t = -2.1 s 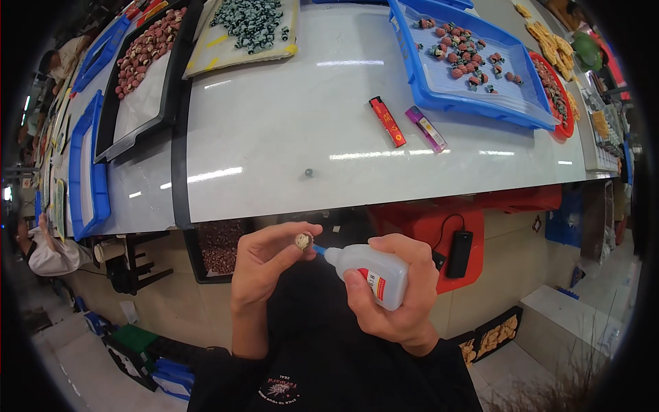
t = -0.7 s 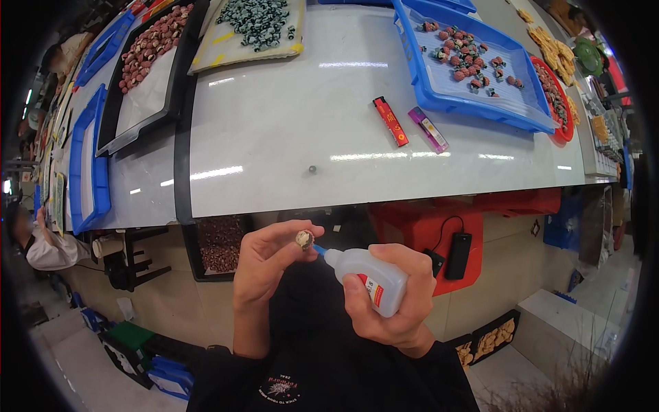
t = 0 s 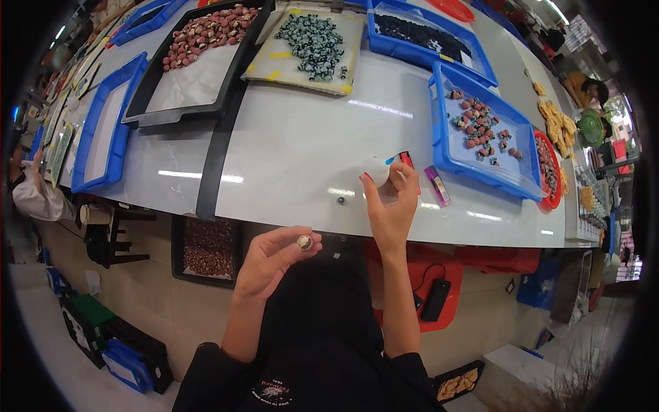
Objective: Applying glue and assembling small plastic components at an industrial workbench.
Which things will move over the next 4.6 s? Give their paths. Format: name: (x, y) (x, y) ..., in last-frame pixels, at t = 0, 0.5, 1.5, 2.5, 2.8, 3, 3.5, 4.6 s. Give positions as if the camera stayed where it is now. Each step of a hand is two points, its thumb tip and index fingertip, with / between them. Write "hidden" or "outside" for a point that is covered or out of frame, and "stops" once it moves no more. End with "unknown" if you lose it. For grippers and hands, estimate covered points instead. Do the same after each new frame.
pink and cream figurine head: (306, 242) (307, 239) (330, 273) (342, 264) (372, 252) (387, 249) stops
small green figurine body: (341, 200) (341, 200) hidden (343, 275) (373, 264) (386, 261) stops
left hand: (299, 248)/(309, 230) (300, 244)/(310, 228) (325, 281)/(331, 262) (340, 267)/(349, 245) (284, 200)/(285, 184) (273, 180)/(279, 167) (275, 183)/(282, 175) (275, 185)/(279, 170)
right hand: (367, 181)/(390, 169) (347, 210)/(350, 195) (341, 279)/(343, 273) (335, 277)/(344, 251) (358, 267)/(370, 242) (375, 263)/(386, 241) stops

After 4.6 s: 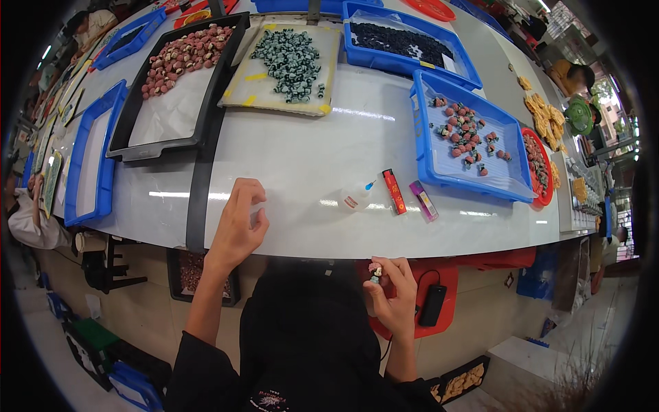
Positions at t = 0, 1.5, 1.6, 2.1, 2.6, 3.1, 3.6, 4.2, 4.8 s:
pink and cream figurine head: (376, 269) (378, 262) (380, 259) (382, 249) (395, 235) hidden hidden hidden hidden
small green figurine body: (375, 279) (376, 272) (378, 269) (380, 260) (393, 245) hidden hidden hidden hidden
left hand: (260, 213)/(262, 199) (261, 213)/(258, 186) (263, 213)/(262, 185) (270, 224)/(275, 187) (263, 216)/(270, 199) (262, 225)/(266, 213) (259, 214)/(261, 209) (255, 212)/(260, 206) (258, 205)/(259, 200)
right hand: (363, 282)/(376, 260) (363, 273)/(377, 250) (365, 270)/(379, 248) (367, 263)/(381, 238) (383, 249)/(395, 226) (447, 186)/(461, 167) (386, 237)/(389, 224) (395, 240)/(398, 225) (397, 242)/(399, 230)

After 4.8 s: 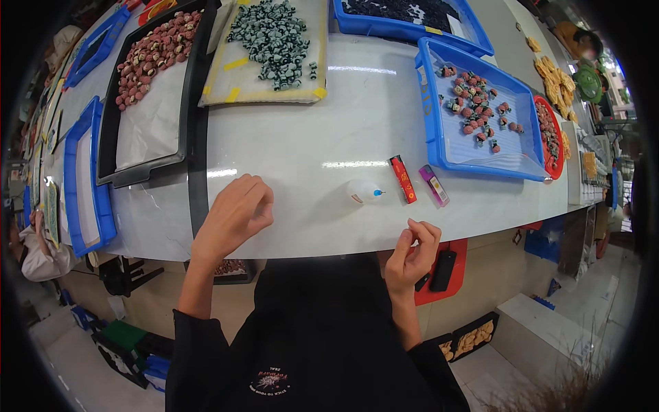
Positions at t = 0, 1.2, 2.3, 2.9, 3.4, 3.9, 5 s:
left hand: (261, 208)/(262, 205) (264, 247)/(247, 192) (251, 251)/(252, 203) (271, 211)/(269, 202) (263, 211)/(270, 207) (270, 209)/(270, 205) (259, 216)/(270, 202)

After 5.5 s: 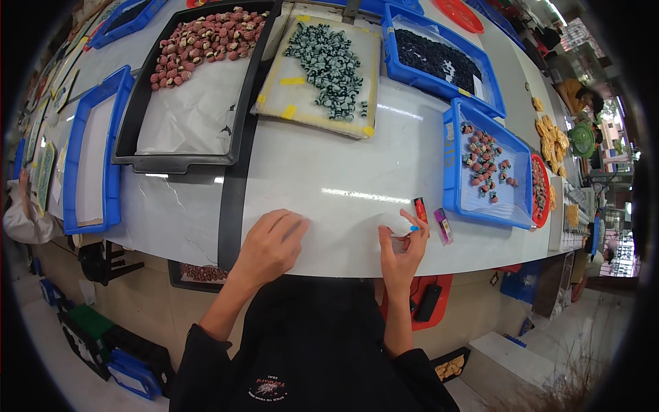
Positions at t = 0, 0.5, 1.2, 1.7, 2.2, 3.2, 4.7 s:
left hand: (293, 240)/(304, 226) (295, 242)/(304, 225) (293, 239)/(308, 226) (294, 226)/(293, 216) (290, 223)/(289, 220) (264, 191)/(272, 180) (269, 84)/(278, 81)

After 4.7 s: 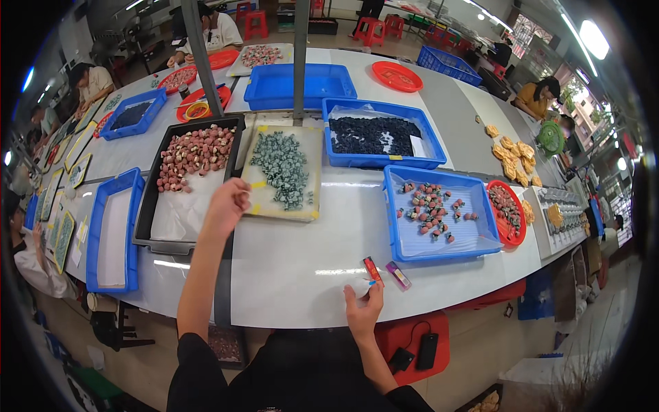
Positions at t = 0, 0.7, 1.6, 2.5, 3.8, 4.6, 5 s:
white glue bottle with blue nozzle: (357, 286) (359, 287) (350, 306) (319, 328) (328, 331) (322, 332) (321, 332)
pink and cream figurine head: hidden hidden hidden (272, 299) (286, 316) stops
left hand: (239, 189)/(245, 186) (267, 223)/(263, 217) (263, 298)/(261, 290) (267, 301)/(265, 295) (283, 319)/(287, 308) stops
right hand: (346, 289)/(359, 285) (348, 290)/(354, 283) (342, 311)/(356, 296) (312, 339)/(318, 321) (323, 340)/(335, 318) (316, 341)/(328, 321) (314, 341)/(327, 322)

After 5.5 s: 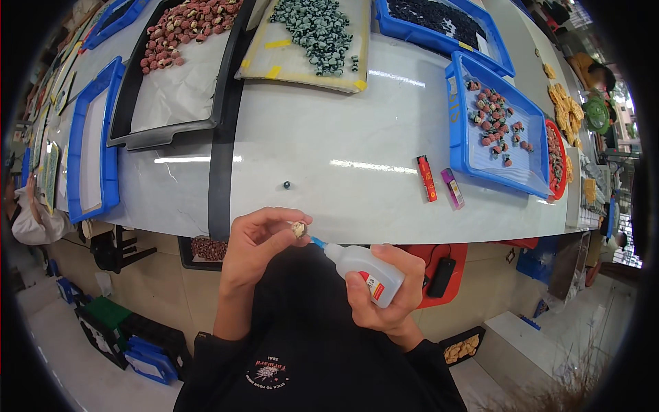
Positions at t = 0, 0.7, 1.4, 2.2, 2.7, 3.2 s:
white glue bottle with blue nozzle: (370, 273) (375, 275) (357, 171) (344, 173) stops
pink and cream figurine head: (299, 229) (301, 229) (243, 195) (258, 205) (280, 215) (292, 238)
small green figurine body: (287, 185) (287, 185) (287, 185) (286, 181) (266, 218) (284, 244)
left hand: (293, 233)/(301, 217) (294, 233)/(302, 218) (237, 204)/(241, 183) (248, 209)/(258, 191) (273, 220)/(283, 204) (286, 245)/(293, 227)
right hand: (348, 278)/(377, 251) (352, 283)/(380, 255) (354, 178)/(379, 168) (297, 187)/(300, 174) (299, 226)/(288, 210) (309, 242)/(303, 236)

